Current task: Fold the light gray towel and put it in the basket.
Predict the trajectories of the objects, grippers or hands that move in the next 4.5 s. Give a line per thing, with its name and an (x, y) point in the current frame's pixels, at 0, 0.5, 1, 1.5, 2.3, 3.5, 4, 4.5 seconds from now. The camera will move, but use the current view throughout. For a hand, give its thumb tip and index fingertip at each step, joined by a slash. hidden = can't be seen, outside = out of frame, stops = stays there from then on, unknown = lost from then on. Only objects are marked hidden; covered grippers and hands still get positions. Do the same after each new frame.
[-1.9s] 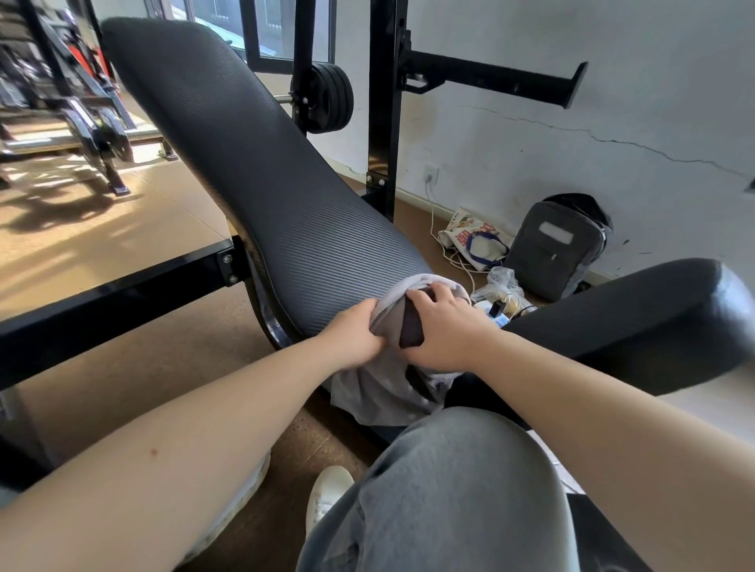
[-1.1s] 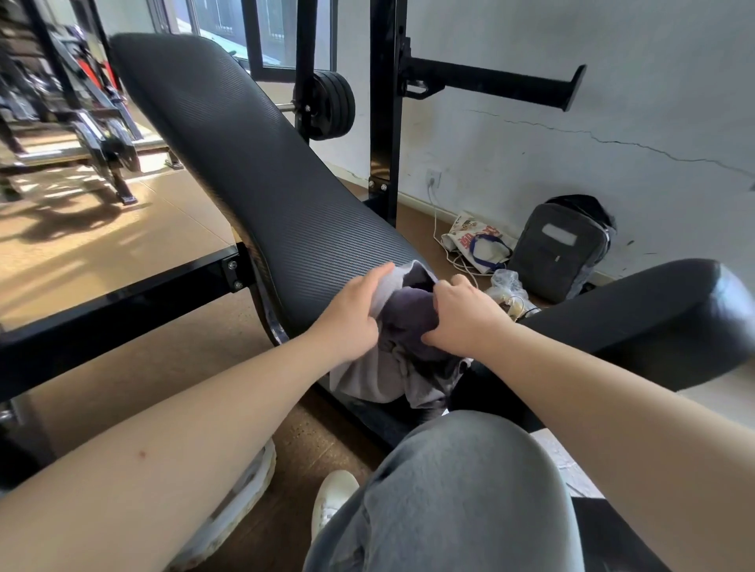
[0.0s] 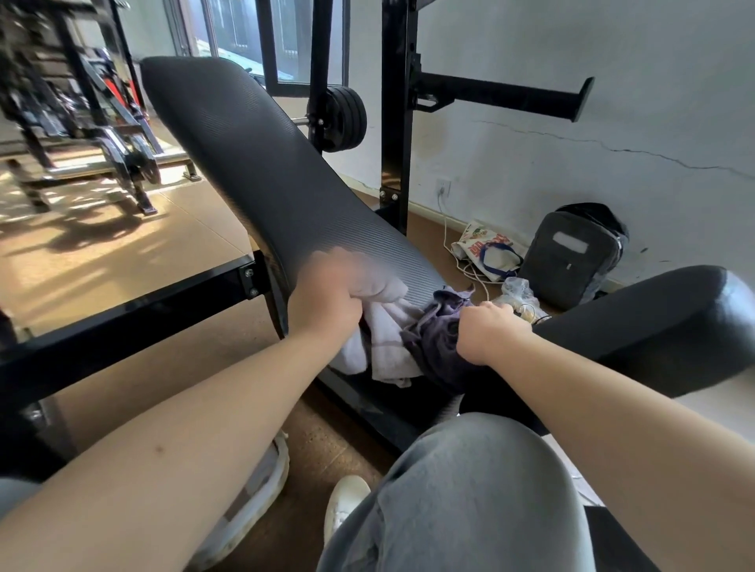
light gray towel: (380, 324) (367, 297) (374, 318) (359, 329) (367, 339) (359, 325) (359, 315) (332, 293)
left hand: (346, 287)/(347, 270) (346, 265)/(337, 247) (369, 294)/(350, 248) (348, 249)/(349, 238) (365, 255)/(367, 255) (319, 276)/(337, 267) (263, 255)/(273, 246) (186, 202)/(189, 202)
right hand: (470, 338)/(467, 325) (451, 322)/(442, 288) (403, 276)/(383, 257) (376, 273)/(351, 228) (402, 262)/(377, 212) (403, 220)/(390, 223) (455, 218)/(440, 221) (424, 183)/(407, 182)

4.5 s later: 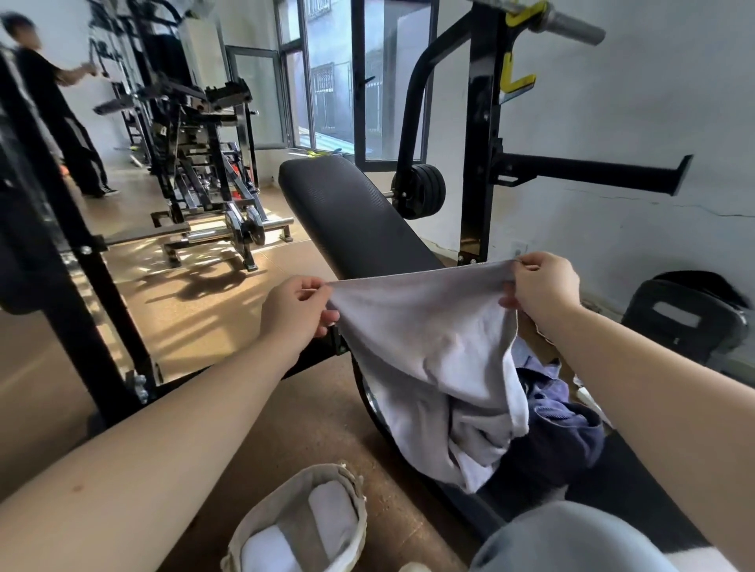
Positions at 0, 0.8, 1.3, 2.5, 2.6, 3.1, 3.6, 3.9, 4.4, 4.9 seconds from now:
light gray towel: (436, 366) (404, 312) (386, 284) (383, 275) (382, 276) (397, 284) (393, 286) (394, 280) (392, 274) (400, 279)
left hand: (323, 283)/(324, 282) (309, 225)/(309, 221) (291, 210)/(290, 208) (302, 194)/(303, 189) (311, 197)/(311, 186) (334, 213)/(337, 199) (367, 255)/(374, 245) (384, 295)/(390, 285) (404, 316)/(414, 293) (420, 343)/(415, 327)
right hand: (524, 267)/(507, 266) (456, 197)/(450, 191) (408, 204)/(400, 200) (376, 198)/(372, 187) (375, 198)/(376, 184) (392, 207)/(401, 196) (419, 255)/(422, 245) (437, 295)/(437, 282) (476, 317)/(449, 293) (505, 326)/(501, 314)

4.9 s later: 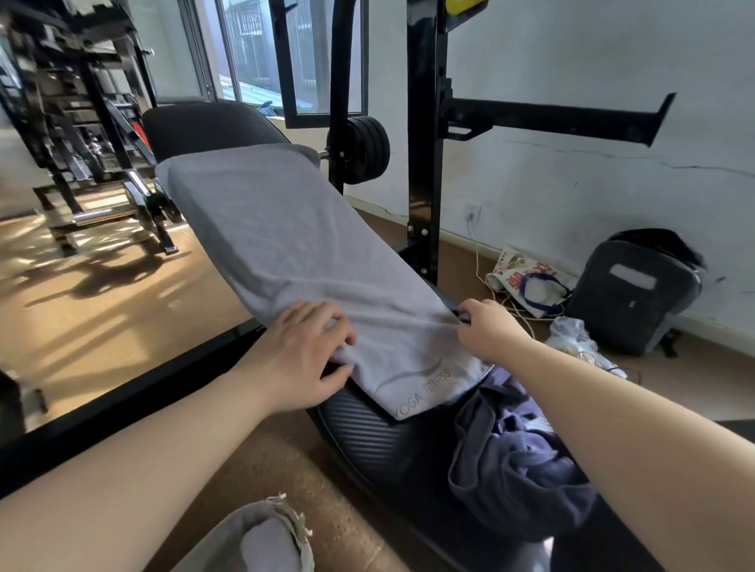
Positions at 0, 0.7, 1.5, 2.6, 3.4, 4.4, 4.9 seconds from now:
light gray towel: (324, 274) (313, 259) (306, 258) (320, 268) (334, 296) (322, 285) (316, 266)
left hand: (352, 371)/(346, 344) (377, 359)/(382, 332) (335, 342)/(350, 333) (374, 339)/(385, 334) (347, 378)/(378, 365) (296, 334)/(293, 311) (226, 243)/(234, 252)
right hand: (464, 323)/(459, 305) (470, 320)/(463, 313) (485, 324)/(463, 320) (500, 331)/(475, 328) (503, 322)/(477, 319) (440, 248)/(427, 244) (403, 208)/(390, 204)

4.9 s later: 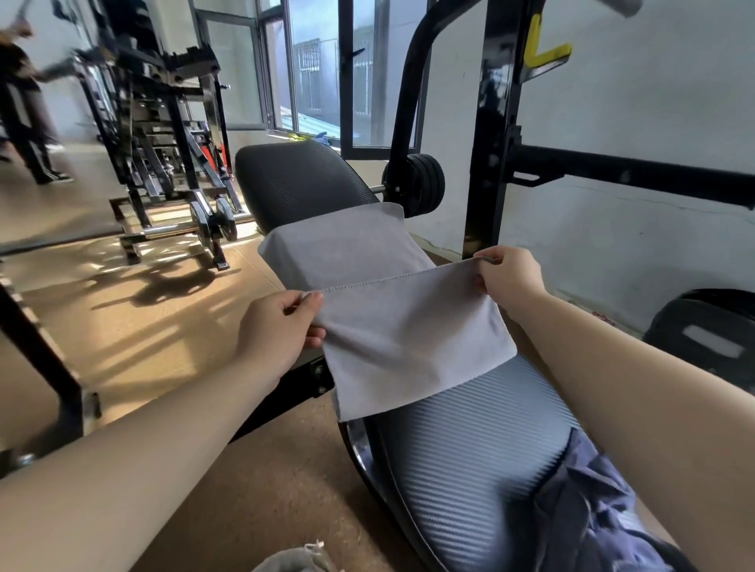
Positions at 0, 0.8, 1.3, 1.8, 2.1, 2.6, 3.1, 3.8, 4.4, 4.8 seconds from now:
light gray towel: (395, 316) (363, 293) (364, 301) (365, 300) (364, 288) (337, 248) (241, 311) (184, 468) (188, 512) (209, 502)
left hand: (314, 289)/(321, 298) (245, 221)/(249, 224) (259, 242)/(264, 248) (260, 236)/(264, 231) (259, 224)/(253, 216) (193, 160)/(190, 153) outside outside/(2, 425) (98, 459)/(105, 460) (55, 495)/(113, 479)
right hand: (485, 262)/(471, 257) (411, 189)/(404, 193) (381, 209)/(389, 217) (380, 201)/(379, 206) (408, 173)/(403, 175) (433, 129)/(430, 131) (391, 180)/(382, 173) (293, 332)/(292, 338) (268, 407)/(264, 415) (297, 392)/(295, 395)

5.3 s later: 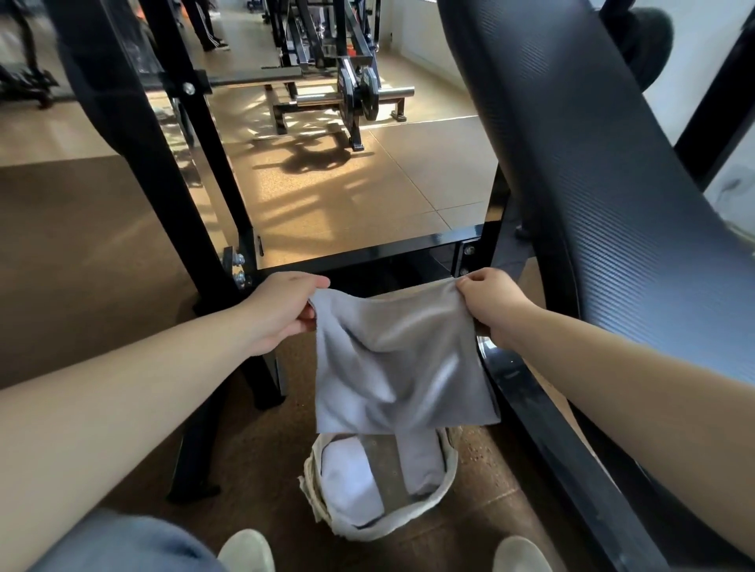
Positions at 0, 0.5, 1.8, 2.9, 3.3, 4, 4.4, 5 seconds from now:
light gray towel: (399, 360) (383, 335) (397, 353) (392, 361) (390, 349) (391, 340) (394, 344) (394, 338)
left hand: (317, 289)/(331, 285) (353, 283)/(357, 273) (376, 282)/(388, 267) (345, 314)/(356, 302) (348, 310)/(367, 306) (360, 320)/(361, 311) (364, 332)/(366, 311) (350, 297)/(364, 296)
right hand: (461, 275)/(452, 281) (411, 274)/(411, 278) (403, 296)/(401, 290) (441, 314)/(429, 310) (448, 308)/(430, 300) (430, 310)/(429, 309) (437, 329)/(429, 312) (439, 293)/(432, 289)

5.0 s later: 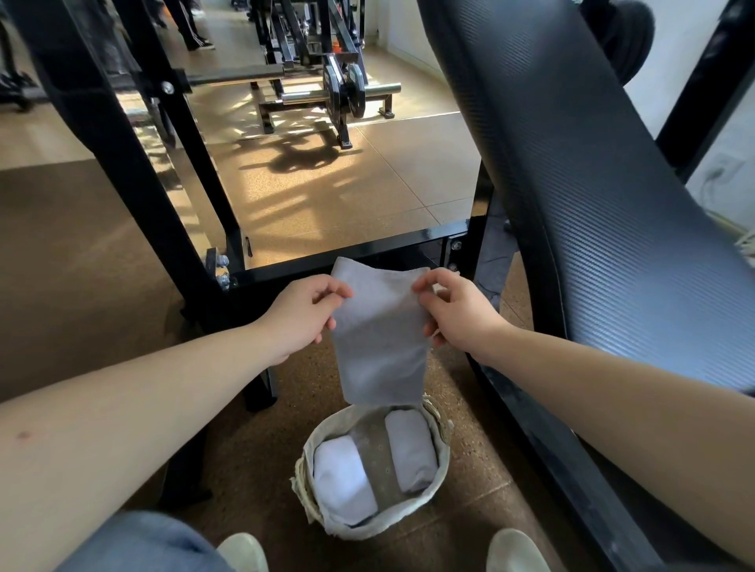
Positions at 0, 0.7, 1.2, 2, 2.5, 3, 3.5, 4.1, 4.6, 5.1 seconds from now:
light gray towel: (380, 335) (381, 343) (380, 335) (372, 342) (375, 340) (380, 340) (378, 335) (376, 331) (379, 331) (383, 317)
left hand: (334, 295)/(348, 293) (349, 305)/(355, 295) (346, 285)/(350, 284) (332, 330)/(355, 300) (346, 339)/(353, 291) (346, 329)/(363, 314) (344, 304)/(349, 291) (339, 297)/(349, 294) (363, 347)/(368, 306) (351, 325)/(363, 297)
right hand: (424, 289)/(416, 285) (427, 307)/(398, 296) (419, 285)/(418, 292) (412, 331)/(398, 290) (409, 337)/(401, 288) (416, 325)/(401, 300) (416, 306)/(416, 298) (420, 312)/(404, 283) (407, 339)/(402, 292) (415, 326)/(404, 293)

